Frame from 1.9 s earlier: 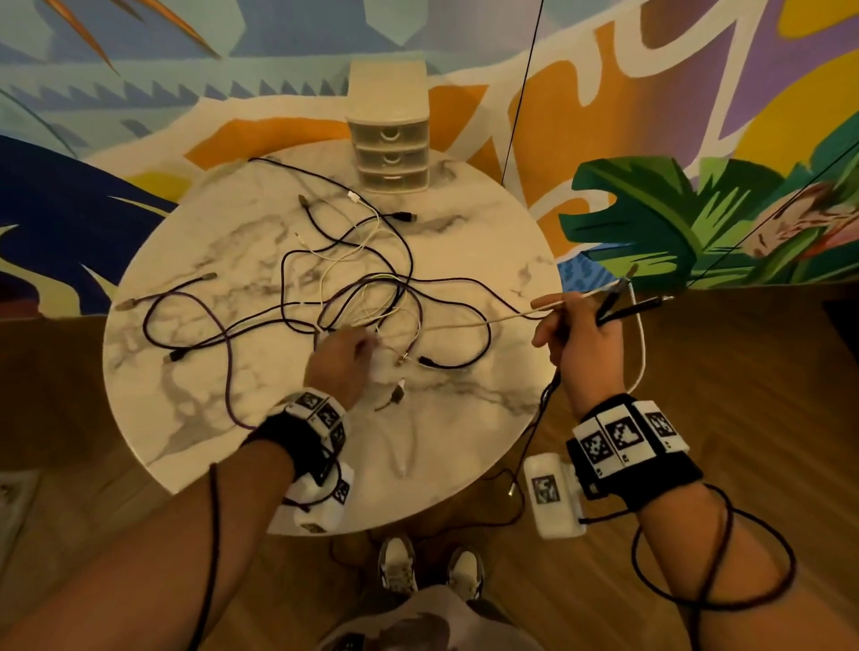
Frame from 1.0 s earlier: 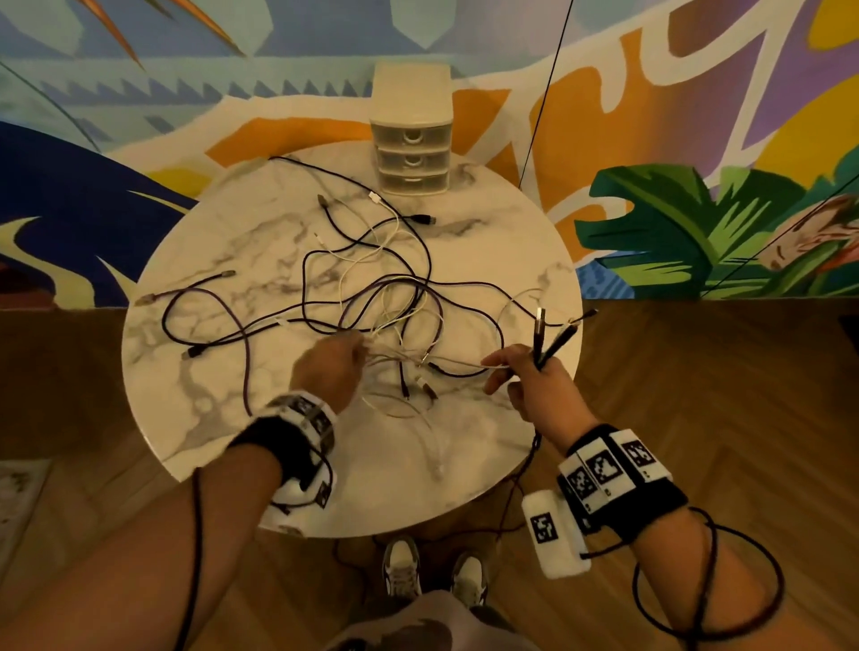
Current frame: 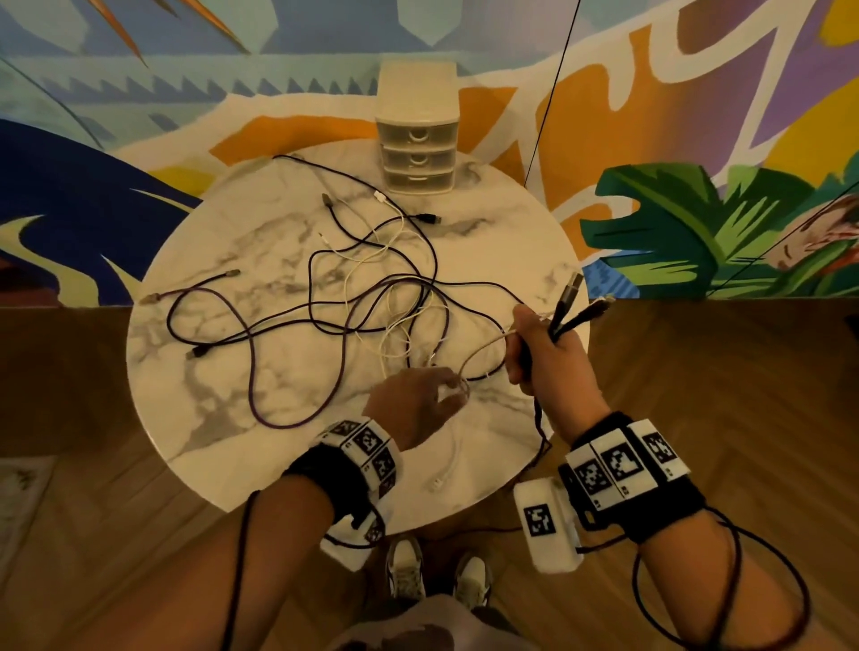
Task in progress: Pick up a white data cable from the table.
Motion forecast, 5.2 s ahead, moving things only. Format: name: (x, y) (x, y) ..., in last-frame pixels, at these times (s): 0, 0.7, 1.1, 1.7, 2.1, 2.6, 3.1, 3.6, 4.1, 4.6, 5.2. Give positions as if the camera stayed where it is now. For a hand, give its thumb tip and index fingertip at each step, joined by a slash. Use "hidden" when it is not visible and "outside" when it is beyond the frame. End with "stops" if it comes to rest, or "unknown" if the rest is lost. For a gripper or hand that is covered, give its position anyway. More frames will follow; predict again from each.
bunch of dark data cables: (552, 336) (606, 323) (608, 346) (491, 327) (530, 320) (606, 283) (615, 299) (518, 337) (478, 333) (601, 253) (472, 332)
white data cable: (472, 356) (477, 306) (515, 300) (446, 327) (449, 319) (506, 262) (496, 297) (443, 287) (440, 341) (521, 250) (518, 340)
left hand: (465, 391)/(456, 386) (390, 321)/(378, 333) (393, 295)/(383, 321) (472, 333)/(454, 348) (399, 312)/(388, 326) (365, 329)/(348, 308) (336, 331)/(337, 344) (439, 300)/(430, 321) (438, 351)/(438, 372) (367, 322)/(359, 337) (421, 348)/(422, 346)
right hand: (521, 305)/(510, 358) (618, 278)/(590, 308) (602, 308)/(547, 321) (465, 304)/(456, 351) (506, 285)/(467, 314) (624, 235)/(570, 264) (605, 259)/(553, 285) (492, 308)/(455, 325) (447, 323)/(435, 359) (613, 204)/(582, 222) (444, 317)/(417, 342)

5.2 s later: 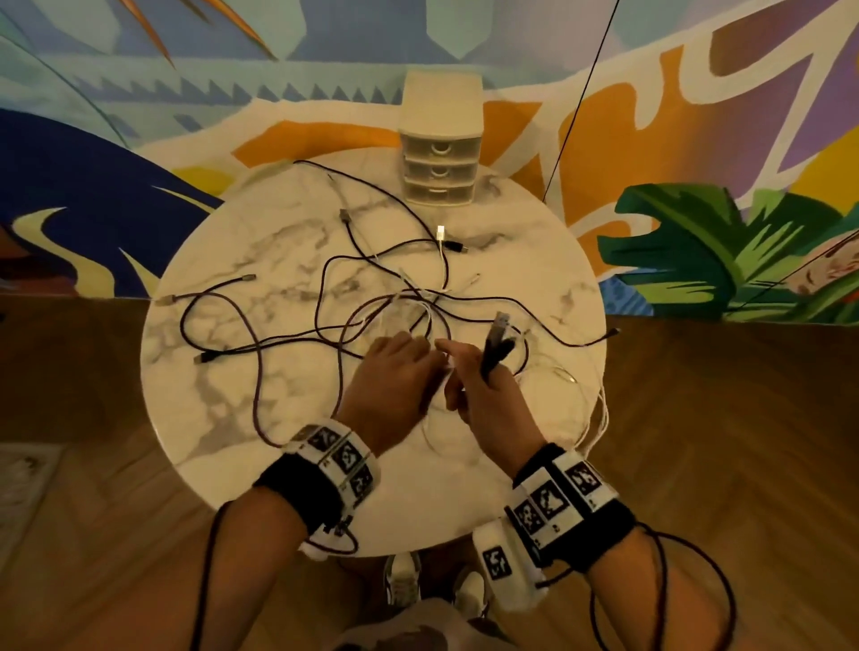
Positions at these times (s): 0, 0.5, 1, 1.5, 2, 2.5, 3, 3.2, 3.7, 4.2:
bunch of dark data cables: (490, 358) (561, 285) (588, 333) (659, 391) (733, 458) (773, 477) (752, 457) (770, 457) (758, 447) (760, 446)
white data cable: (537, 369) (591, 249) (521, 398) (573, 404) (641, 468) (683, 523) (678, 528) (668, 503) (640, 478) (642, 479)
left hand: (437, 371)/(437, 367) (410, 321)/(406, 323) (378, 299)/(375, 303) (448, 319)/(449, 344) (616, 382)/(623, 383) (757, 426)/(762, 420) (786, 430)/(815, 401) (664, 441)/(691, 407) (448, 473)/(447, 456) (576, 458)/(577, 414)
right hand: (463, 342)/(433, 365) (539, 245)/(501, 290) (584, 294)/(537, 294) (652, 364)/(607, 370) (719, 407)/(662, 410) (728, 425)/(679, 448) (698, 413)/(665, 410) (744, 396)/(683, 420) (730, 396)/(690, 440) (730, 393)/(696, 437)

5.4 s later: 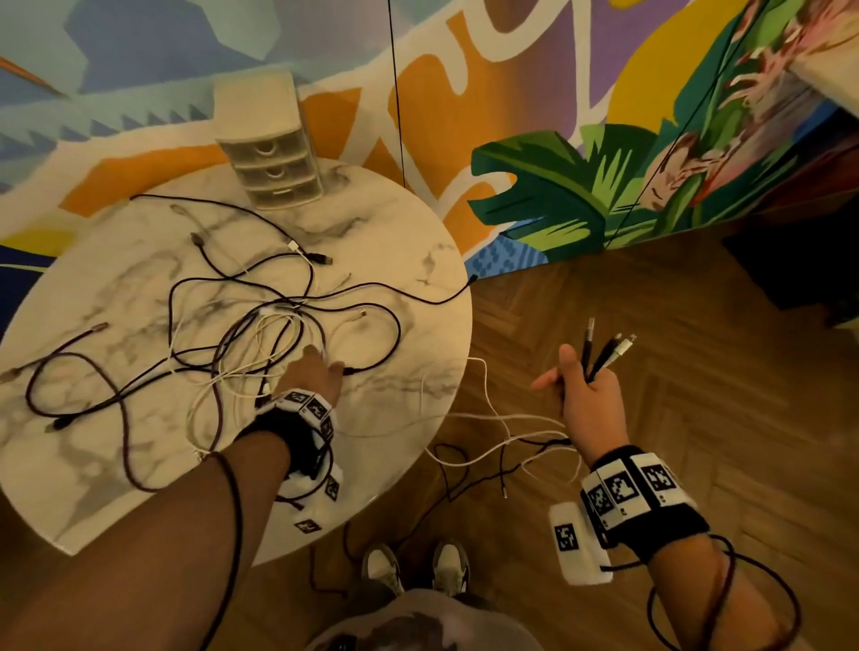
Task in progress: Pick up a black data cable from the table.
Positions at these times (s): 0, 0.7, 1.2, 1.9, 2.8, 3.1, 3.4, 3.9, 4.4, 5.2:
bunch of dark data cables: (589, 376) (675, 432) (745, 420) (583, 282) (607, 255) (589, 201) (599, 257) (612, 300) (579, 245) (551, 182)
white data cable: (490, 423) (584, 399) (587, 468) (622, 384) (608, 349) (606, 343) (561, 432) (579, 403) (553, 415) (552, 390)
left hand: (338, 358)/(314, 357) (516, 249)/(511, 274) (613, 426)/(626, 399) (712, 163)/(654, 199) (671, 173)/(644, 208) (662, 109)/(644, 146) (618, 259)/(594, 280) (630, 307)/(607, 330) (607, 240)/(597, 266) (570, 162)/(566, 186)
right hand: (568, 345)/(538, 388) (655, 410)/(639, 446) (733, 368)/(673, 396) (601, 416)/(607, 439) (575, 417)/(584, 446) (614, 431)/(610, 457) (619, 341)/(607, 375) (586, 339)/(576, 361) (554, 398)/(552, 405) (598, 451)/(604, 464)

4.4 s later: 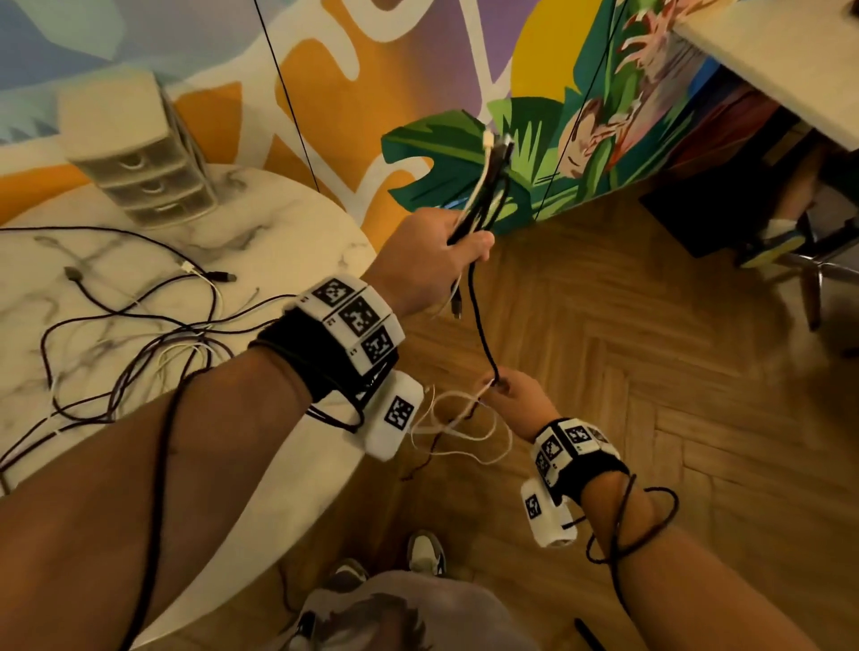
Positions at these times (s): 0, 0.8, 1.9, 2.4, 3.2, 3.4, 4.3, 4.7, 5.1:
bunch of dark data cables: (472, 235) (422, 175) (415, 198) (419, 180) (412, 131) (415, 137) (455, 219) (430, 190) (474, 258)
white data cable: (459, 419) (472, 383) (492, 384) (482, 377) (521, 359) (485, 383) (510, 285) (501, 315) (434, 382)
left hand: (488, 231)/(482, 258) (436, 152)/(439, 178) (426, 186)/(423, 203) (436, 167)/(441, 190) (435, 115)/(445, 140) (439, 117)/(450, 144) (464, 203)/(473, 241) (444, 158)/(447, 207) (494, 247)/(497, 277)
right hand: (479, 389)/(478, 396) (533, 430)/(542, 440) (552, 431)/(555, 447) (529, 434)/(528, 435) (563, 443)/(567, 449) (573, 454)/(573, 462) (495, 309)/(502, 345) (539, 411)/(556, 416) (495, 217)/(465, 252)

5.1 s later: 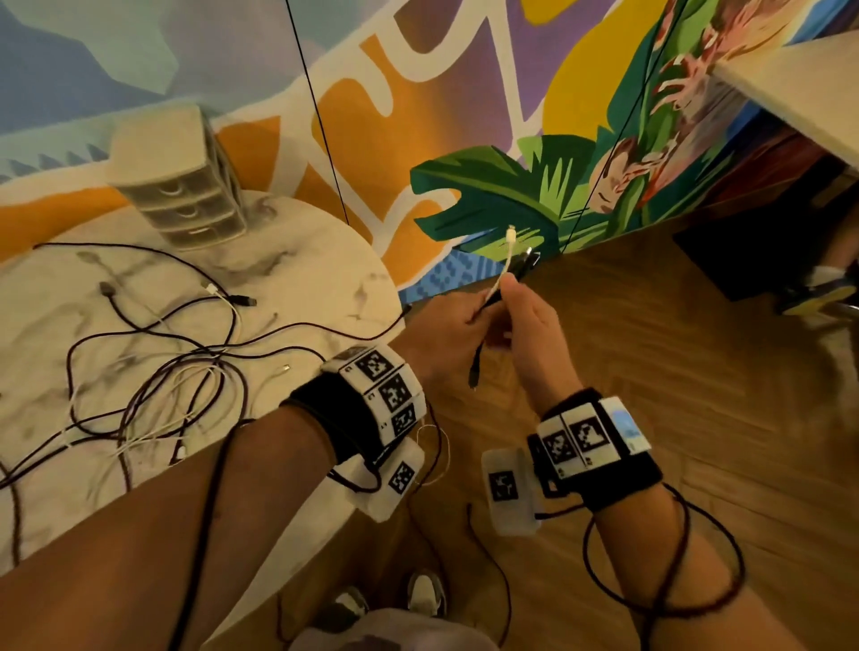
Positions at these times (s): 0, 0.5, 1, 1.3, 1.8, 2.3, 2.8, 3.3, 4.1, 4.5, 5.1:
bunch of dark data cables: (486, 309) (420, 246) (446, 309) (438, 333) (380, 343) (370, 405) (414, 392) (363, 361) (305, 368) (358, 379) (242, 379)
white data cable: (436, 436) (412, 403) (473, 438) (423, 449) (371, 451) (348, 490) (376, 463) (366, 452) (344, 469) (358, 470) (326, 434)
black data cable: (208, 349) (208, 349) (208, 349) (208, 349) (208, 349) (208, 349) (208, 349) (267, 346) (243, 375) (255, 399) (259, 414)
left hand: (507, 300)/(509, 331) (450, 225)/(414, 264) (463, 225)/(442, 264) (465, 312)/(446, 335) (380, 333)/(388, 336) (275, 380)/(285, 379) (332, 433)/(337, 418) (225, 327)/(254, 340) (116, 349)/(123, 350) (14, 383)/(18, 385) (235, 413)/(229, 428)
right hand: (510, 270)/(478, 302) (553, 385)/(545, 406) (436, 334)/(439, 370) (415, 356)/(403, 350) (368, 369)/(357, 376) (341, 401)/(324, 398) (389, 385)/(374, 408) (327, 361)/(343, 389) (269, 380)/(285, 408) (329, 382)/(353, 406) (205, 399)/(218, 432)

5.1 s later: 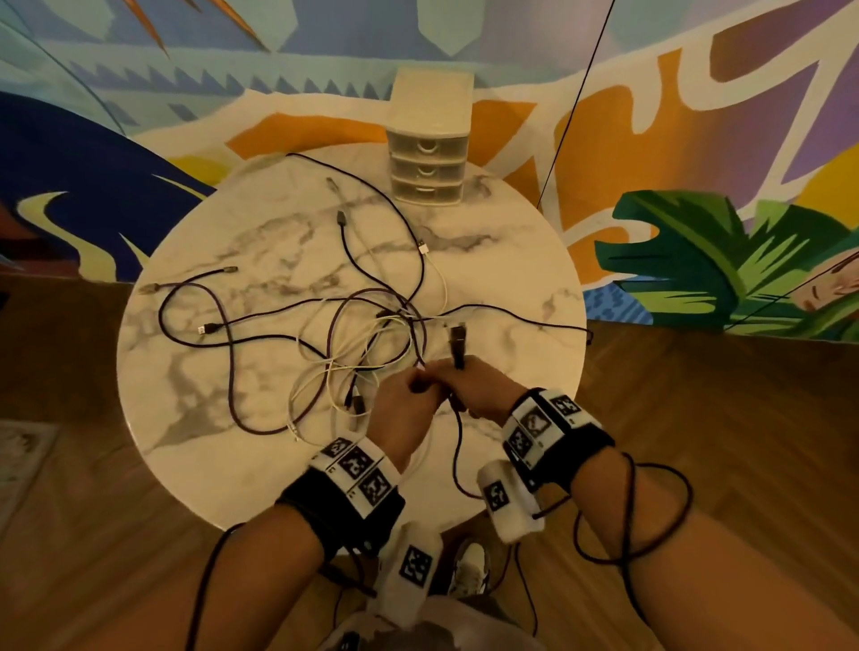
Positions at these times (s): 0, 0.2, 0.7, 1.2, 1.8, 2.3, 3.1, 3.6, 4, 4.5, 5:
bunch of dark data cables: (459, 354) (460, 355) (499, 403) (529, 350) (558, 357) (624, 373) (780, 369) (806, 340) outside (776, 360) (784, 384)
white data cable: (509, 437) (503, 422) (490, 384) (528, 325) (551, 470) (580, 469) (705, 499) (722, 460) (853, 371) (714, 444) (778, 430)
black data cable: (436, 383) (441, 369) (454, 408) (483, 424) (514, 445) (636, 426) (774, 400) (780, 394) outside (712, 426) (775, 445)
left hand: (446, 383)/(444, 397) (417, 366)/(417, 374) (402, 277)/(407, 272) (510, 333)/(514, 323) (601, 356)/(574, 357) (738, 314)/(716, 310) (833, 346)/(780, 345) outside outside (823, 370)/(793, 379) outside/(828, 313)
right hand: (425, 358)/(420, 391) (430, 352)/(427, 383) (468, 403)/(458, 422) (490, 345)/(478, 372) (535, 367)/(527, 348) (616, 447)/(629, 474) (746, 393)/(760, 421) (726, 406)/(761, 427) (840, 374)/(827, 362) (725, 373)/(724, 367) (720, 429)/(739, 411)

